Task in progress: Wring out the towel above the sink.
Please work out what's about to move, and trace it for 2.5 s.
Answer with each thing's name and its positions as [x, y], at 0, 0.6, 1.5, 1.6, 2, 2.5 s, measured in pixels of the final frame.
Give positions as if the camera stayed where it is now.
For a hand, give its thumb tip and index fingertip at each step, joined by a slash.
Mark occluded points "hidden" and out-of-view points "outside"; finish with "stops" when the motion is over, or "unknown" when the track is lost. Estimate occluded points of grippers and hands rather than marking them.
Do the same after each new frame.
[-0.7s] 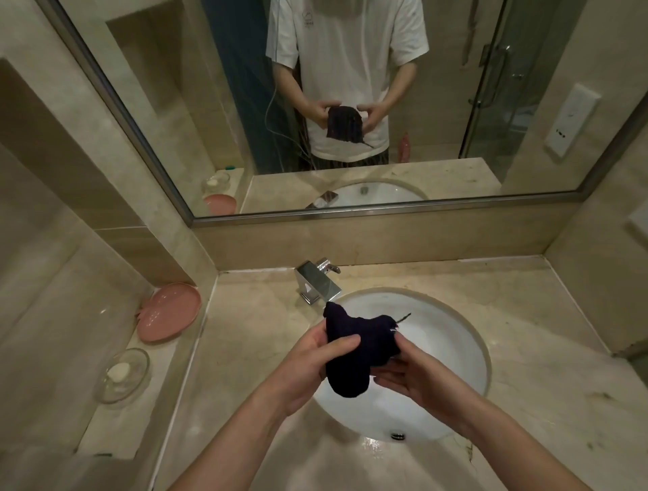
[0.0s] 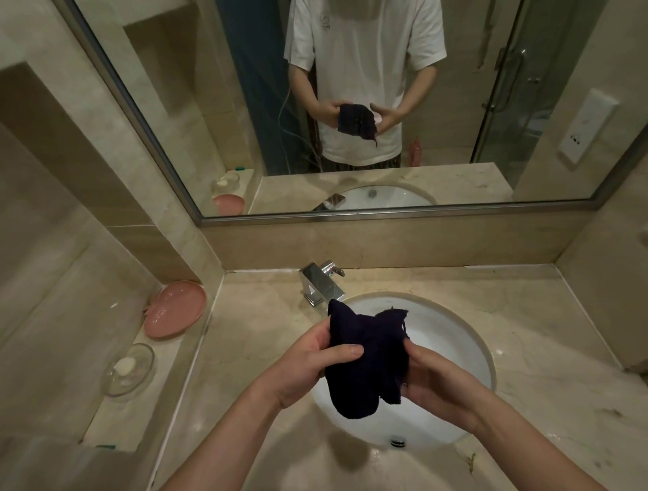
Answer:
dark navy towel: [367, 356] [388, 344] [272, 353] [245, 349] [173, 309] [172, 304]
left hand: [362, 345]/[367, 323] [362, 340]/[348, 339] [255, 367]/[249, 343] [233, 367]/[222, 339] [168, 327]/[151, 311] [169, 320]/[157, 301]
right hand: [397, 340]/[366, 338] [412, 340]/[406, 326] [290, 329]/[286, 318] [262, 324]/[263, 309] [187, 294]/[184, 279] [184, 294]/[173, 284]

